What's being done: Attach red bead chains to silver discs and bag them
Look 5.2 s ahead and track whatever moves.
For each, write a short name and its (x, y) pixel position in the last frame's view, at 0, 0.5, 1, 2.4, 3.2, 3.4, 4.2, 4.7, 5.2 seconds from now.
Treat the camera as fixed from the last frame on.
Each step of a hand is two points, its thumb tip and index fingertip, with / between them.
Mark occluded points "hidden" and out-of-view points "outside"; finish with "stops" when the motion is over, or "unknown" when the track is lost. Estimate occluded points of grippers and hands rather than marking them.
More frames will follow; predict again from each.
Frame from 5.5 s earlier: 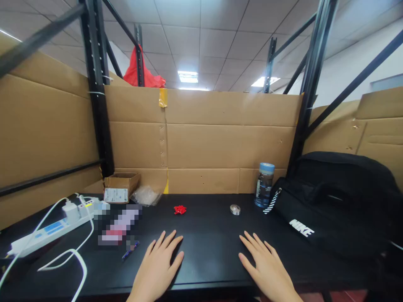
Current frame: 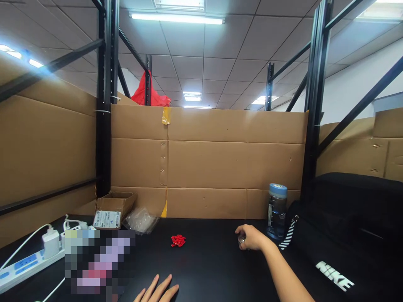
silver metal disc: (242, 238) (243, 241) (223, 238) (209, 237) stops
small red bead piece: hidden hidden (181, 241) (205, 234) hidden hidden hidden hidden hidden
right hand: (244, 249)/(236, 234) (246, 250)/(240, 233) (222, 248)/(217, 230) (208, 253)/(207, 230) (207, 254)/(207, 229) (207, 254)/(207, 230) (206, 255)/(208, 232) (207, 245)/(210, 233) (206, 249)/(210, 232)

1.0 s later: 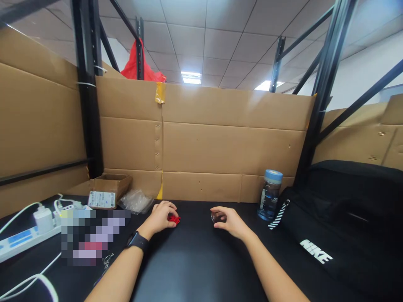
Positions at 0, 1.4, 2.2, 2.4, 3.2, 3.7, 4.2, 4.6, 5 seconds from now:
silver metal disc: (217, 218) (203, 217) (201, 218) (201, 218) (200, 219) stops
small red bead piece: (176, 220) (200, 214) hidden hidden hidden hidden hidden hidden (202, 218)
left hand: (176, 224)/(178, 217) (201, 218)/(200, 217) (200, 219)/(200, 219) (200, 219)/(199, 219) (199, 219)/(200, 221) (199, 218)/(202, 217) (199, 216)/(200, 218) (200, 218)/(200, 220) (200, 224)/(200, 206)
right hand: (215, 227)/(211, 211) (202, 231)/(201, 211) (201, 232)/(201, 210) (200, 232)/(201, 210) (199, 232)/(202, 213) (201, 224)/(205, 214) (200, 227)/(204, 213) (200, 230)/(205, 213) (200, 230)/(202, 219)

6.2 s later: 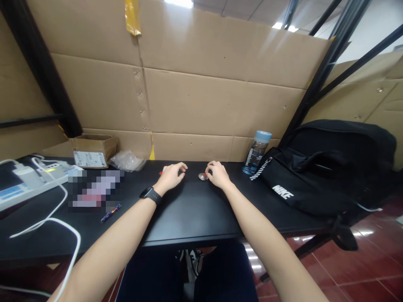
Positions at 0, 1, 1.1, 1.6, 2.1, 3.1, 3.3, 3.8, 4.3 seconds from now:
silver metal disc: hidden (222, 176) (223, 175) (223, 175) (217, 166) (204, 169) (204, 171) (203, 171) (200, 171)
small red bead piece: hidden hidden hidden hidden hidden hidden (174, 183) (178, 187) (191, 175)
left hand: (184, 174)/(187, 170) (164, 173)/(167, 172) (164, 173)/(167, 172) (164, 173)/(168, 171) (166, 174)/(169, 172) (169, 183)/(170, 183) (173, 182)/(172, 184) (176, 187)/(175, 184) (189, 175)/(189, 176)
right hand: (207, 174)/(206, 175) (225, 180)/(223, 172) (225, 180)/(222, 172) (223, 179)/(220, 171) (217, 171)/(216, 161) (203, 176)/(202, 165) (203, 178)/(201, 167) (203, 178)/(201, 167) (200, 179)/(199, 164)

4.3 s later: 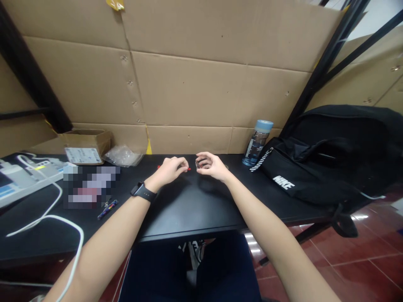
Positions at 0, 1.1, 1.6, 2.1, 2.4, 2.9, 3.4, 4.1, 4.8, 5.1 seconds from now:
small red bead piece: (189, 169) hidden hidden hidden hidden hidden (186, 180) (189, 174) (192, 166) (191, 166)
left hand: (187, 168)/(188, 169) (190, 164)/(192, 164) (192, 164)/(193, 165) (192, 163)/(193, 162) (191, 164)/(193, 164) (193, 166)/(191, 158) (192, 166)/(190, 160) (188, 180)/(186, 181) (193, 166)/(195, 166) (194, 166)/(195, 166)

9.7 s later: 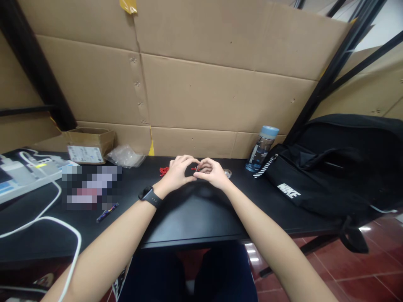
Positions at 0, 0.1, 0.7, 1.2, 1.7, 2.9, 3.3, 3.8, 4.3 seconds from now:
silver metal disc: (197, 169) (198, 168) (194, 171) (199, 180) (198, 182) stops
small red bead piece: (193, 169) (194, 168) (198, 171) (200, 175) (200, 178) hidden hidden hidden hidden
left hand: (196, 177)/(199, 164) (197, 175)/(199, 164) (197, 178)/(195, 167) (193, 180)/(196, 176) (196, 183)/(201, 184) (199, 182)/(197, 182) (196, 179)/(192, 180) stops
right hand: (196, 176)/(200, 167) (196, 176)/(200, 169) (202, 171)/(202, 171) (203, 175)/(201, 176) (201, 177)/(200, 177) (207, 170)/(207, 171) (205, 170)/(205, 168) (205, 169)/(205, 170) (204, 169)/(203, 171)

